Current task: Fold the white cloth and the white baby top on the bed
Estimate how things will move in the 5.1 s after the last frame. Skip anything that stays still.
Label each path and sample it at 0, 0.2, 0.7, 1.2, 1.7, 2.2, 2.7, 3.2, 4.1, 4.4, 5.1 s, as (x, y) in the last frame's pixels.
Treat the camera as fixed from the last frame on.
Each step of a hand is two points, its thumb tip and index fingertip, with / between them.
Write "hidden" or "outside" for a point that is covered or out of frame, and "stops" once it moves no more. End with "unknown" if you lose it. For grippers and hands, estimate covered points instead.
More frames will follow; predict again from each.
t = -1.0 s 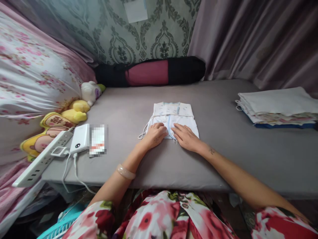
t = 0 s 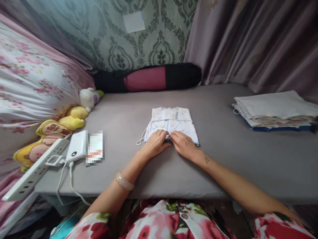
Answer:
white baby top: (171, 125) (171, 125) (171, 121) (172, 118) (173, 116) (174, 115) (170, 115) stops
left hand: (170, 141)/(169, 138) (169, 139)/(170, 137) (168, 126)/(170, 126) (169, 114)/(169, 116) (166, 111)/(168, 112) (165, 110)/(167, 109) (169, 115)/(166, 111) (167, 116)/(163, 111) (159, 116)/(154, 111) (161, 113)/(157, 108) (165, 114)/(161, 109)
right hand: (172, 139)/(169, 140) (174, 140)/(170, 139) (193, 130)/(191, 132) (191, 115)/(192, 119) (190, 109)/(190, 110) (190, 110)/(191, 112) (172, 114)/(170, 111) (170, 117)/(169, 111) (182, 113)/(188, 109) (180, 112)/(183, 107) (175, 114)/(178, 108)

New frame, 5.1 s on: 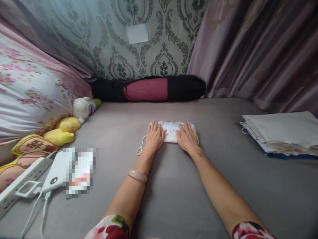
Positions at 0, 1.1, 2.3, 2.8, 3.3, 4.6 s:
left hand: (166, 131)/(161, 124) (167, 133)/(166, 127) (146, 138)/(143, 138) (140, 136)/(142, 136) (141, 127)/(141, 127) (165, 131)/(167, 127)
right hand: (177, 131)/(180, 124) (170, 135)/(169, 127) (158, 131)/(160, 125) unknown

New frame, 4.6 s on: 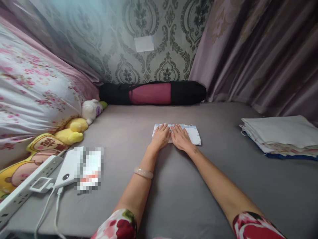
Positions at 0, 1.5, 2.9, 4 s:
white baby top: (176, 134) (176, 134) (176, 134) (179, 123)
left hand: (169, 132)/(171, 129) (171, 132)/(168, 126) (162, 128)/(162, 125) (162, 120)/(164, 117)
right hand: (172, 134)/(171, 127) (184, 131)/(186, 125) (189, 129)/(188, 126) (197, 123)/(193, 121)

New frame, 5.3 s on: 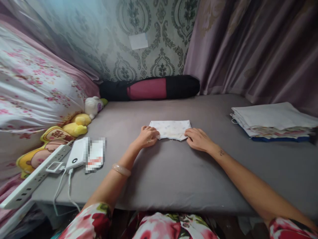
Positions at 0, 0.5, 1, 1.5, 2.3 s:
left hand: (155, 136)/(160, 134) (169, 126)/(169, 121) (170, 127)/(165, 122) (163, 126)/(157, 122) (161, 124)/(158, 119)
right hand: (189, 137)/(185, 137) (171, 127)/(170, 121) (173, 128)/(172, 122) (180, 127)/(182, 121) (181, 125)/(184, 119)

